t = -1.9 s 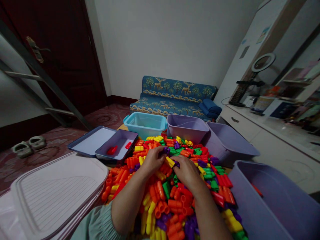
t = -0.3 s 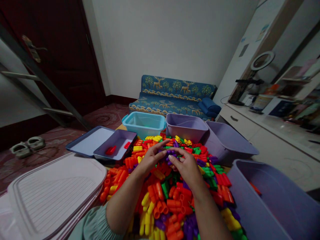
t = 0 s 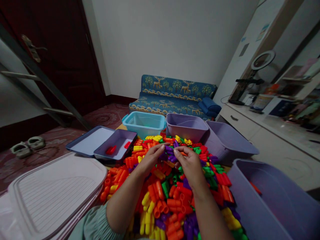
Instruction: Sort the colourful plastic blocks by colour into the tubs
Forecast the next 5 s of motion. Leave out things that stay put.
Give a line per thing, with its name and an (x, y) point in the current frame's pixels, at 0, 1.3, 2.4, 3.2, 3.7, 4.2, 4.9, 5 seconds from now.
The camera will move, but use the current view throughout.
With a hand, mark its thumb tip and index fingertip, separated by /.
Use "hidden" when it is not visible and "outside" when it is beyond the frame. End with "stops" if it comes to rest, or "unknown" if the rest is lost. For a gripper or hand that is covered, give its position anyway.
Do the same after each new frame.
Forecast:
bunch of purple blocks: (170, 155) (169, 156) (190, 120) hidden hidden (184, 124) hidden hidden
left hand: (167, 147)/(170, 144) (162, 144)/(174, 141) (160, 142)/(161, 143) (160, 146)/(161, 140) (142, 137)/(146, 125) (139, 136)/(147, 128) (161, 150)/(165, 143) (165, 154)/(169, 147)
right hand: (174, 150)/(173, 151) (168, 162)/(166, 150) (193, 114)/(192, 115) (174, 160)/(171, 153) (175, 161)/(170, 155) (163, 137)/(156, 127) (176, 144)/(173, 138) (184, 143)/(185, 135)

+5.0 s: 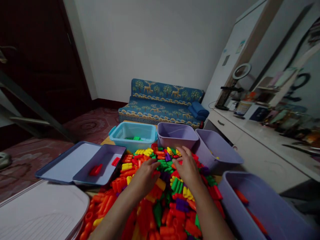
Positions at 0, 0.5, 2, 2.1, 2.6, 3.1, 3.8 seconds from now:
left hand: (157, 172)/(161, 163) (172, 171)/(176, 163) (156, 170)/(160, 167) (156, 170)/(161, 166) (157, 164)/(155, 164) (155, 161)/(164, 168) (156, 170)/(159, 160)
right hand: (176, 158)/(176, 148) (198, 155)/(204, 153) (166, 174)/(161, 163) (167, 173)/(162, 167) (166, 167)/(166, 167) (162, 167)/(164, 162) (163, 168)/(163, 162)

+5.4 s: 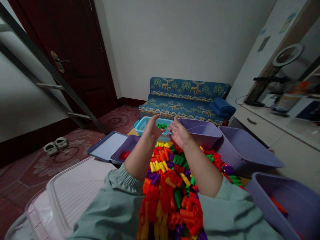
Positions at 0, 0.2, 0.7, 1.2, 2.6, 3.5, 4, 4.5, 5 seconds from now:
left hand: (159, 115)/(161, 114) (165, 126)/(166, 124) (170, 165)/(174, 162) (158, 185)/(163, 180) (162, 166)/(166, 153) (172, 164)/(177, 160) (168, 170)/(176, 158) (171, 175)/(179, 159) (175, 177)/(183, 163)
right hand: (175, 117)/(170, 121) (175, 127)/(172, 128) (192, 175)/(189, 168) (185, 191)/(174, 177) (193, 173)/(189, 162) (191, 175)/(186, 164) (189, 178)/(183, 164) (189, 181)/(180, 165) (188, 183)/(177, 165)

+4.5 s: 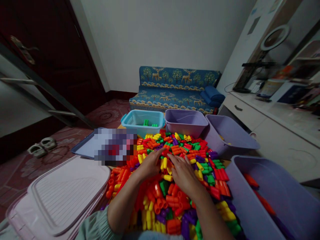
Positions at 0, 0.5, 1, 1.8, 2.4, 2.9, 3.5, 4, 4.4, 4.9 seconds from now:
bunch of green blocks: hidden hidden hidden (166, 163) (165, 159) (162, 159) (162, 160) (157, 154) (153, 141) (147, 124)
left hand: (159, 164)/(167, 149) (163, 166)/(170, 153) (159, 154)/(161, 149) (154, 168)/(162, 163) (162, 153)/(162, 152) (168, 168)/(167, 150) (168, 166)/(167, 158) (159, 152)/(160, 148) (153, 140)/(156, 141) (143, 124)/(144, 121)
right hand: (175, 168)/(168, 155) (174, 170)/(164, 155) (172, 188)/(162, 181) (171, 165)/(174, 164) (168, 160)/(170, 158) (166, 166)/(167, 157) (166, 165)/(169, 160) (163, 159)/(165, 149) (151, 144)/(153, 141) (151, 124)/(153, 122)

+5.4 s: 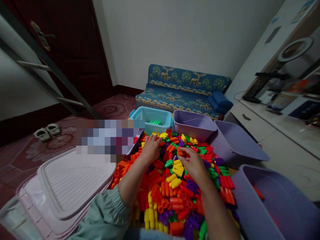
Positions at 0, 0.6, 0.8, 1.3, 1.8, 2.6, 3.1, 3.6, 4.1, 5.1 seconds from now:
bunch of orange blocks: hidden (166, 152) (171, 154) (171, 158) (173, 157) (173, 158) (173, 159) (173, 158) (196, 172) (278, 223)
left hand: (155, 148)/(163, 139) (161, 149)/(165, 145) (168, 151)/(168, 147) (170, 154)/(169, 152) (172, 160)/(174, 156) (171, 158)/(173, 155) (170, 159)/(172, 152) (171, 156)/(175, 153) (211, 167)/(213, 147) (158, 159)/(162, 153)
right hand: (180, 156)/(178, 149) (174, 157)/(170, 149) (176, 157)/(172, 151) (170, 161)/(169, 153) (173, 159)/(172, 155) (172, 162)/(171, 151) (170, 164)/(170, 156) (171, 165)/(170, 156) (204, 155)/(196, 146) (183, 161)/(182, 156)

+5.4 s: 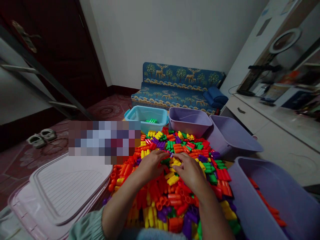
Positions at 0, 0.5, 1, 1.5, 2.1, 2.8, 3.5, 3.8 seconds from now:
bunch of yellow blocks: hidden hidden hidden (176, 163) (177, 157) (181, 152) (214, 146) (236, 137)
left hand: (164, 164)/(171, 156) (158, 151)/(159, 146) (154, 151)/(156, 145) (168, 165)/(171, 153) (167, 164)/(170, 154) (172, 154)/(179, 144) (177, 157)/(177, 148) (175, 157)/(177, 150)
right hand: (175, 165)/(172, 156) (157, 206)/(146, 194) (170, 169)/(167, 163) (178, 166)/(173, 154) (177, 161)/(174, 151) (178, 152)/(180, 143) (217, 143)/(219, 142) (244, 133)/(243, 131)

